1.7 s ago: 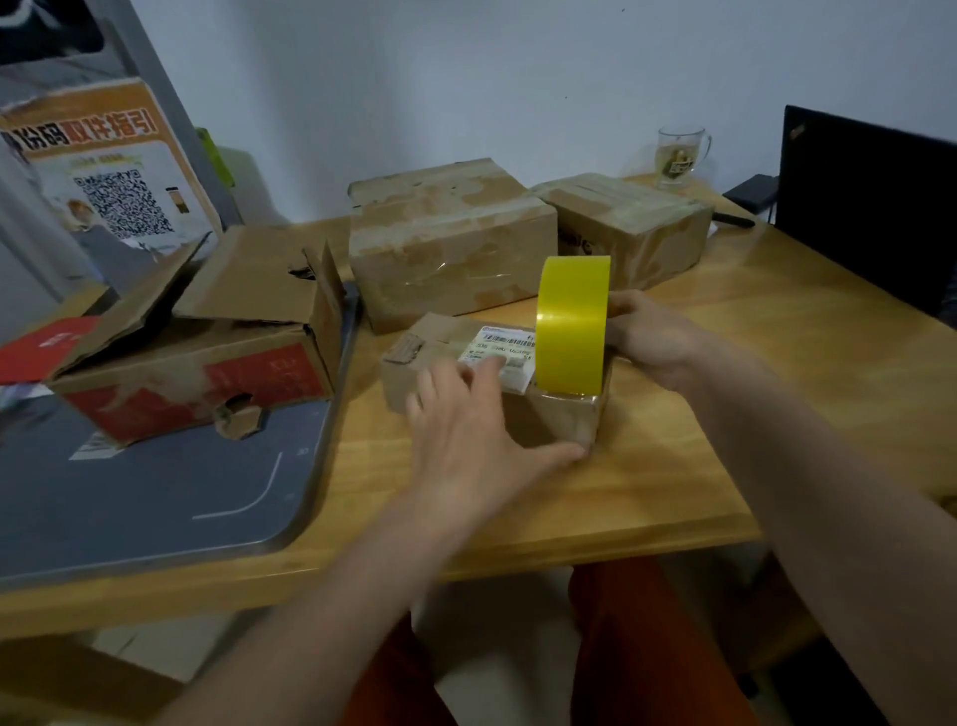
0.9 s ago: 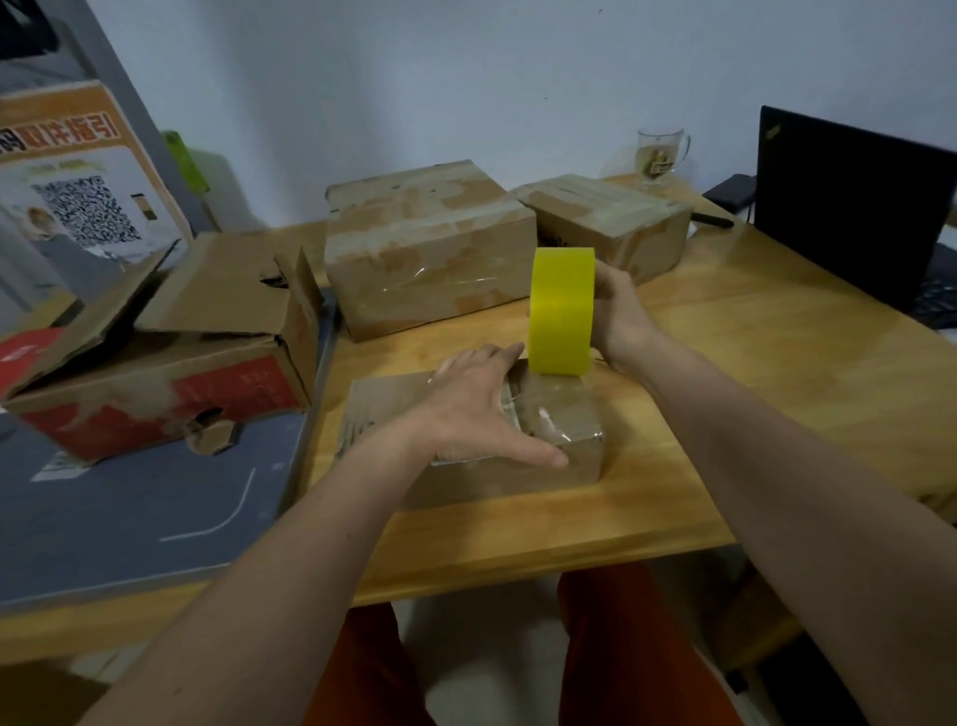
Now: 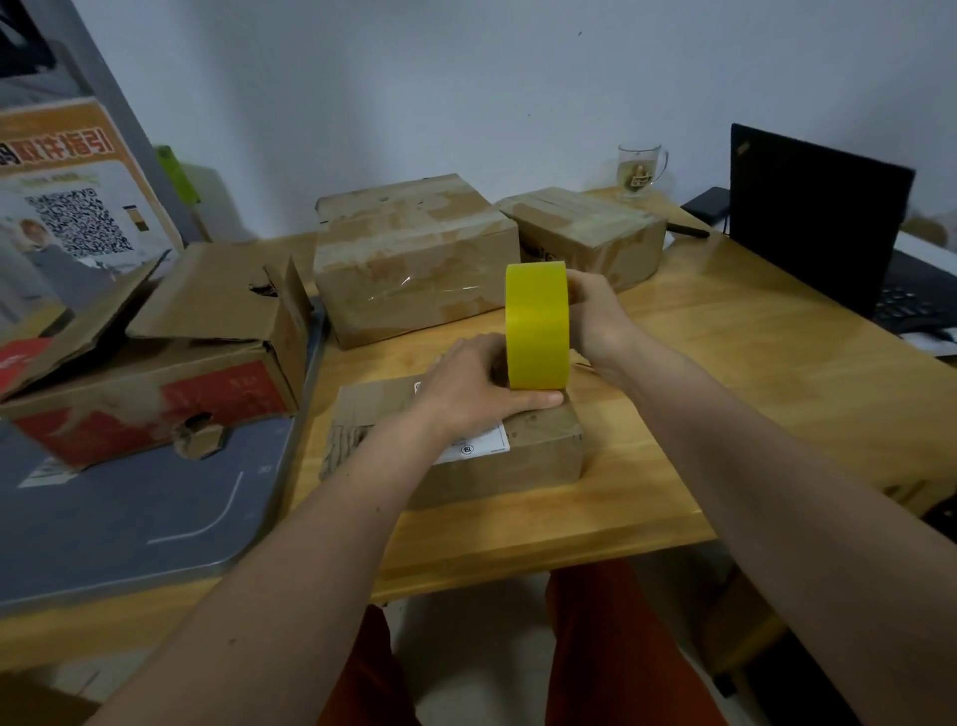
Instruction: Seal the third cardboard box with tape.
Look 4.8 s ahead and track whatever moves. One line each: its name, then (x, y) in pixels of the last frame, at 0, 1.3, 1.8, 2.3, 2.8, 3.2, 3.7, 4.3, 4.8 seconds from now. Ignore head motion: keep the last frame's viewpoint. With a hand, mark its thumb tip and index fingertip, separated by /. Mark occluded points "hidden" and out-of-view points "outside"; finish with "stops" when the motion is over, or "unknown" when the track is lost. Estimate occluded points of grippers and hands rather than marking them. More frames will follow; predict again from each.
yellow tape roll: (537, 325) (526, 288) (517, 292) (514, 294) (509, 290) (505, 289) (474, 287) (358, 301) (294, 322)
small cardboard box with white label: (456, 437) (456, 437) (456, 437) (456, 437) (456, 437) (456, 437) (456, 437) (455, 429) (438, 427)
pink utility knife: hidden (666, 387) (629, 386) (642, 382) (629, 364) (630, 390) (621, 416) stops
left hand: (567, 394)/(530, 351) (576, 326)/(495, 249) (565, 317)/(486, 256) (566, 315)/(479, 255) (562, 315)/(475, 254) (559, 311)/(471, 253) (522, 297)/(444, 259) (411, 314)/(316, 266) (359, 333)/(233, 299)
right hand: (523, 301)/(520, 301) (555, 324)/(532, 313) (644, 383)/(632, 374) (628, 391)/(611, 390) (601, 351)/(589, 357) (630, 385)/(614, 367) (504, 431)/(510, 408) (478, 385)/(505, 346) (502, 382)/(536, 332)

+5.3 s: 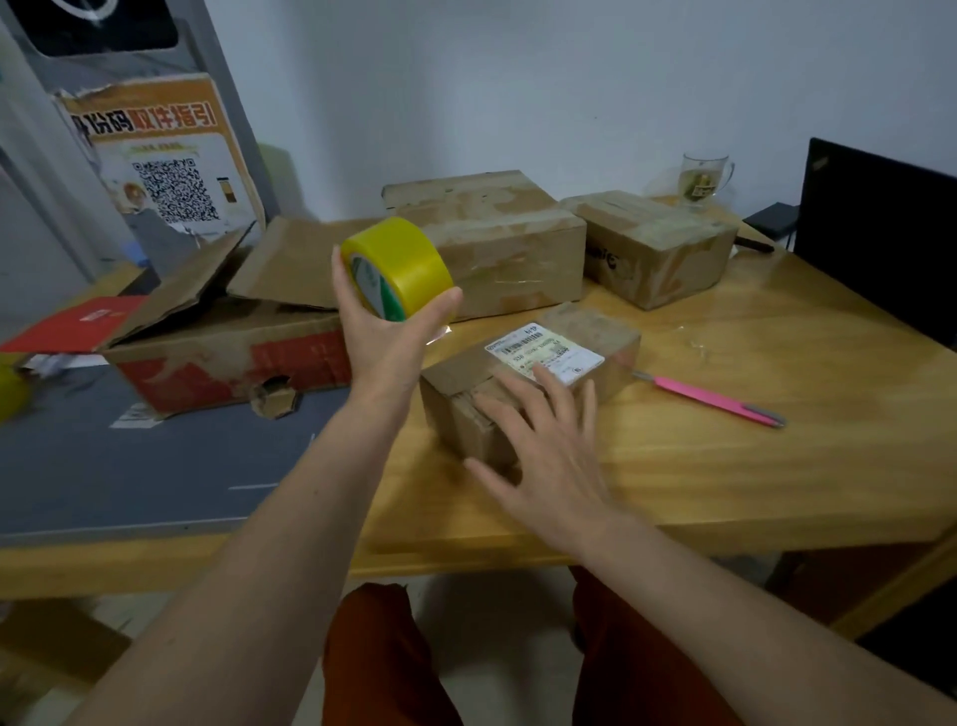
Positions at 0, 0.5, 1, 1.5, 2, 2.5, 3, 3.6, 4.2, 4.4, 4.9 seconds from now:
yellow tape roll: (398, 274) (428, 300) (442, 313) (573, 303) (554, 314) (598, 330) (618, 364) (610, 375) stops
small cardboard box with white label: (526, 380) (524, 370) (492, 376) stops
left hand: (462, 295)/(343, 244) (476, 302)/(386, 274) (499, 317)/(425, 276) (572, 400)/(559, 344) (506, 372)/(512, 372) (447, 356)/(452, 384) (467, 354)/(459, 381) (474, 359)/(447, 368) (591, 430)/(540, 347) (594, 449)/(561, 353) (563, 429)/(483, 352)
right hand: (466, 462)/(478, 405) (513, 428)/(563, 353) (527, 374)/(545, 329) (577, 284)/(576, 241) (573, 295)/(572, 245) (623, 314)/(616, 286) (652, 356)/(638, 319) (646, 366)/(631, 327) stops

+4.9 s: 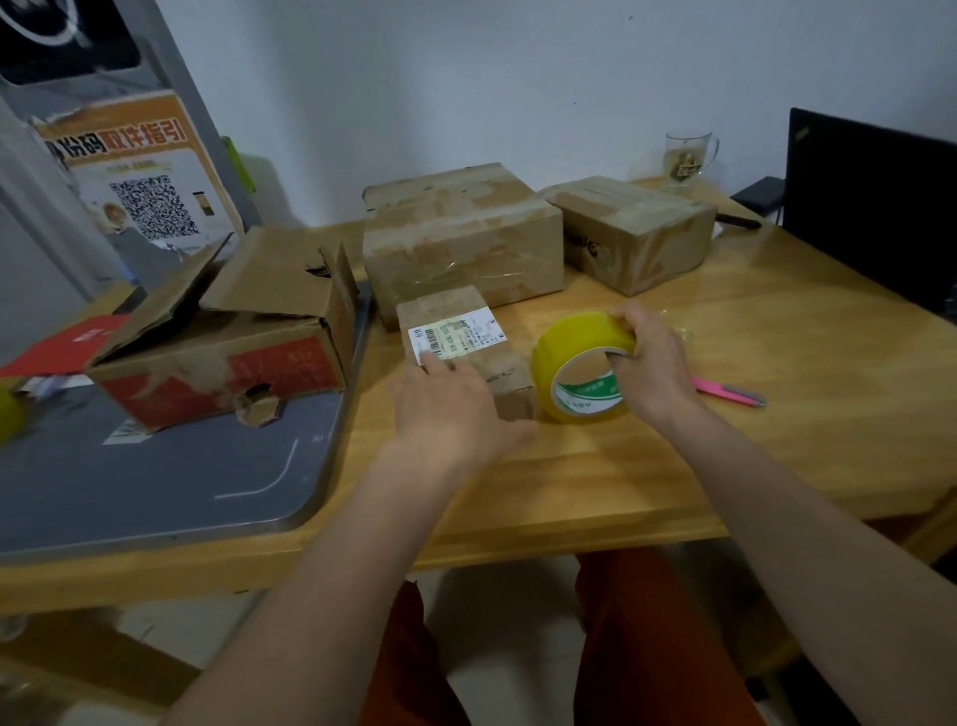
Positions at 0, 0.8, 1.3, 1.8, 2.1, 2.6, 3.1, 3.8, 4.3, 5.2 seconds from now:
yellow tape roll: (583, 367) (542, 276) (525, 291) (600, 280) (596, 317) (591, 324) (576, 331) (496, 322) (544, 316) (576, 309)
small cardboard box with white label: (467, 371) (480, 354) (474, 370) (474, 365) (476, 365) (471, 363) (471, 364) (486, 379) (479, 376) (484, 369)
left hand: (537, 421)/(458, 349) (535, 364)/(483, 303) (527, 378)/(484, 326) (524, 381)/(483, 332) (537, 378)/(483, 331) (539, 367)/(533, 324) (486, 333)/(458, 337) (518, 402)/(453, 326) (510, 419)/(453, 344) (511, 414)/(493, 357)
right hand: (614, 353)/(602, 316) (559, 245)/(572, 208) (534, 278)/(531, 284) (610, 268)/(605, 260) (598, 307)/(601, 299) (593, 316)/(595, 316) (578, 326)/(578, 327) (507, 319)/(508, 316) (555, 291)/(560, 290) (579, 308)/(578, 300)

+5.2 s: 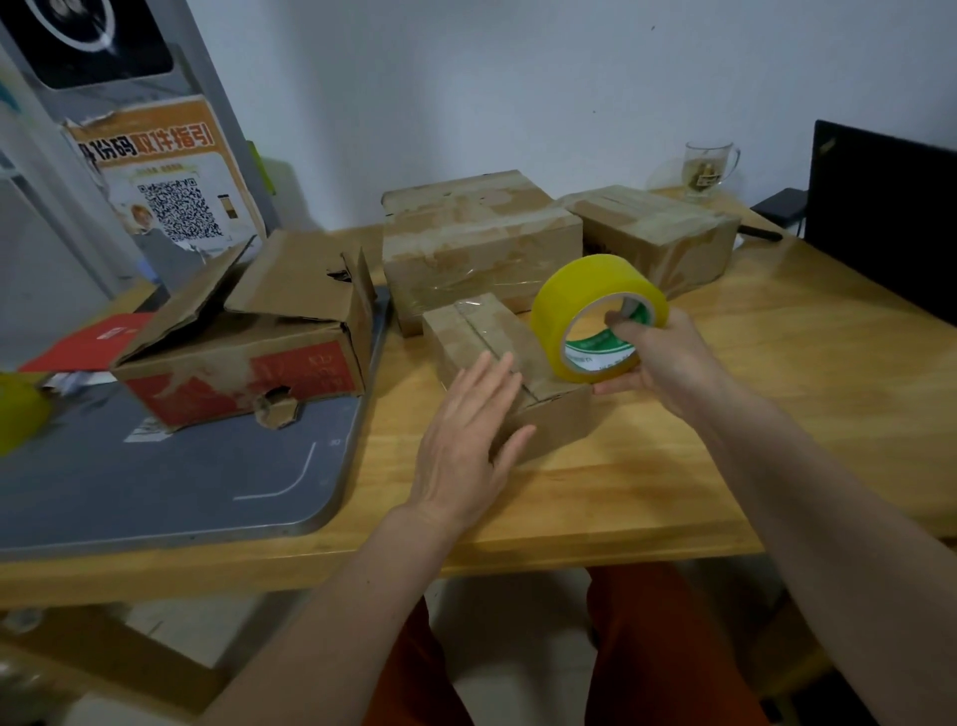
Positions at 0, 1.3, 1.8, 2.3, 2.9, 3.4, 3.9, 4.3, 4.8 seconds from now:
yellow tape roll: (598, 319) (623, 350) (572, 289) (572, 288) (588, 277) (584, 291) (577, 292) (578, 293) (545, 274)
small cardboard box with white label: (505, 377) (514, 372) (496, 361) (495, 378) (500, 431) (495, 424) (526, 432) (526, 432) (517, 420)
left hand: (531, 424)/(514, 366) (567, 390)/(570, 340) (547, 386)/(466, 338) (623, 367)/(514, 327) (615, 458)/(579, 379) (619, 376)/(548, 347) (627, 349)/(606, 337) (594, 286)/(594, 289) (579, 269)/(531, 258)
right hand: (601, 317)/(600, 310) (620, 366)/(631, 371) (575, 319)/(592, 292) (571, 301)/(574, 285) (599, 257)/(583, 252) (590, 267)/(577, 267) (577, 275)/(569, 272) (599, 284)/(594, 289) (566, 332)/(567, 325)

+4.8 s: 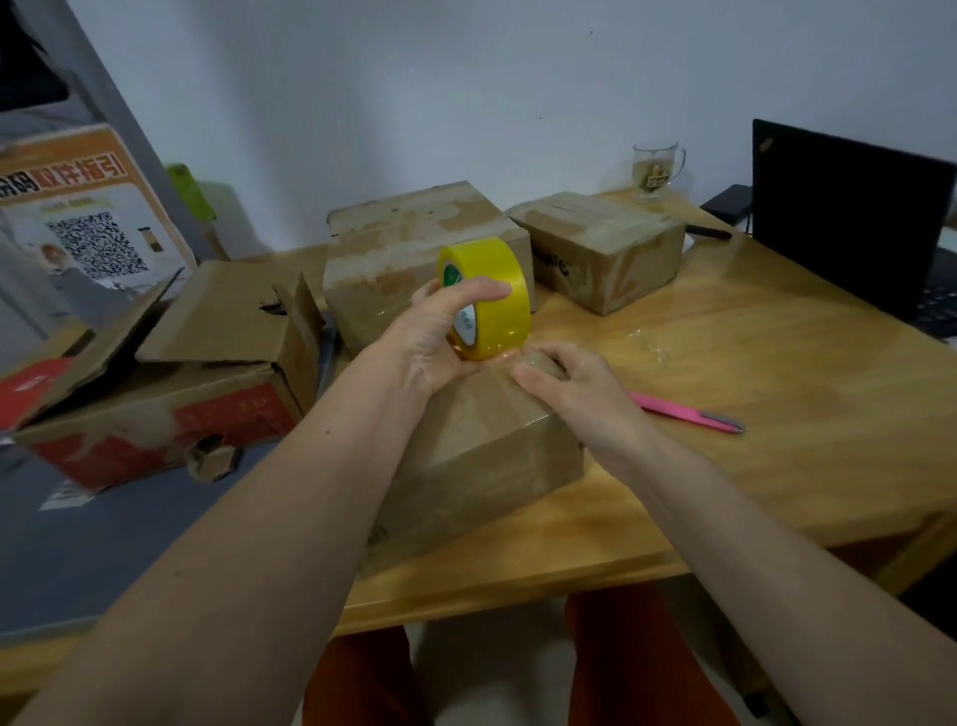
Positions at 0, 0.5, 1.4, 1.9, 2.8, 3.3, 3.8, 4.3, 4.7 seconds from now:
yellow tape roll: (484, 298) (472, 293) (475, 288) (471, 287) (441, 285) (335, 276) (329, 348) (295, 369) (284, 372)
small cardboard box with white label: (464, 457) (474, 444) (474, 444) (474, 444) (471, 449) (475, 408) (470, 417) (469, 415) (452, 406)
pink utility knife: (679, 410) (626, 398) (576, 315) (598, 317) (603, 387) (609, 456) stops
left hand: (516, 293)/(472, 280) (504, 283)/(457, 272) (501, 280)/(456, 278) (497, 272)/(454, 279) (475, 265)/(415, 278) (373, 260)/(302, 260) (357, 329)/(303, 331) (315, 356)/(275, 351) (292, 351)/(266, 357)
right hand: (508, 360)/(511, 350) (627, 395)/(631, 387) (532, 335)/(506, 327) (587, 320)/(554, 323) (454, 444)/(469, 367) (521, 468)/(518, 384) (439, 470)/(459, 392) (537, 473)/(540, 343) (535, 391)/(533, 336)

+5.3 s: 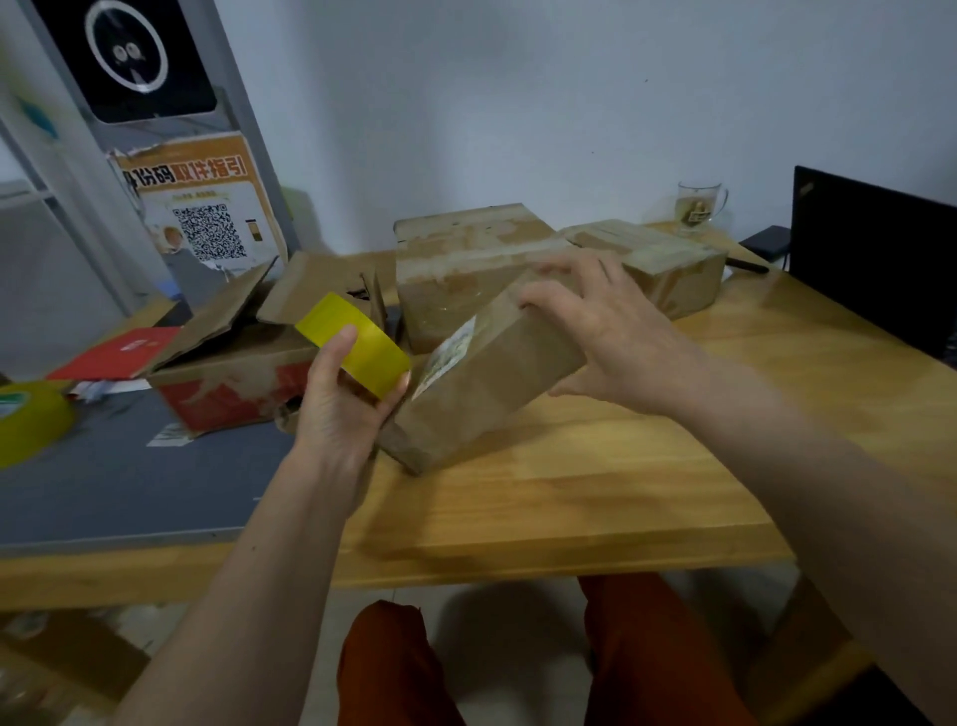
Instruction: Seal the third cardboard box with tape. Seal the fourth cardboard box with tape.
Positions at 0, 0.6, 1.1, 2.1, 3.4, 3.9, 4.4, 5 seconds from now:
yellow tape roll: (354, 346) (364, 326) (362, 345) (410, 313) (208, 265) (226, 266) (348, 255) (462, 305)
small cardboard box with white label: (486, 367) (523, 392) (538, 378) (513, 223) (499, 230) stops
open cardboard box with red print: (262, 350) (262, 350) (262, 350) (262, 350) (298, 336) (320, 358) (448, 394) (519, 429)
left hand: (354, 329)/(356, 329) (366, 309)/(369, 307) (370, 331)/(361, 328) (422, 313)/(412, 292) (223, 252)/(201, 243) (239, 253)/(218, 243) (371, 242)/(343, 230) (492, 298)/(445, 278)
right hand: (546, 386)/(515, 294) (576, 339)/(585, 344) (580, 366)/(602, 354) (543, 225)/(559, 253) (361, 304)/(365, 336) (386, 320)/(385, 322) (531, 328)/(523, 340) (598, 330)/(581, 328)

